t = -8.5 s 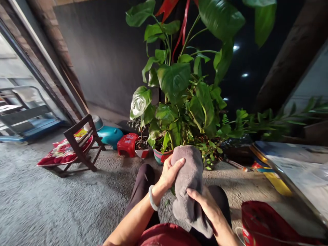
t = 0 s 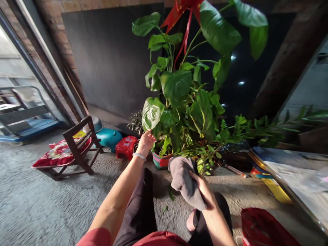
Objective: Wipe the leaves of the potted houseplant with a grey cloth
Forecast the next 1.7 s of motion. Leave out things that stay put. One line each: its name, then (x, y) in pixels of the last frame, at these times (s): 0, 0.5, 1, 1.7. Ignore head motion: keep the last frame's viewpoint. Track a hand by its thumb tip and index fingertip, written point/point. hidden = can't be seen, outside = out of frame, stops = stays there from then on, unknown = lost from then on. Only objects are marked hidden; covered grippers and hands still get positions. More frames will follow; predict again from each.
grey cloth: (186, 181) (188, 179) (191, 178) (218, 156)
left hand: (152, 127)/(152, 127) (154, 128)/(154, 127) (166, 138)/(165, 138) (191, 122)/(183, 125)

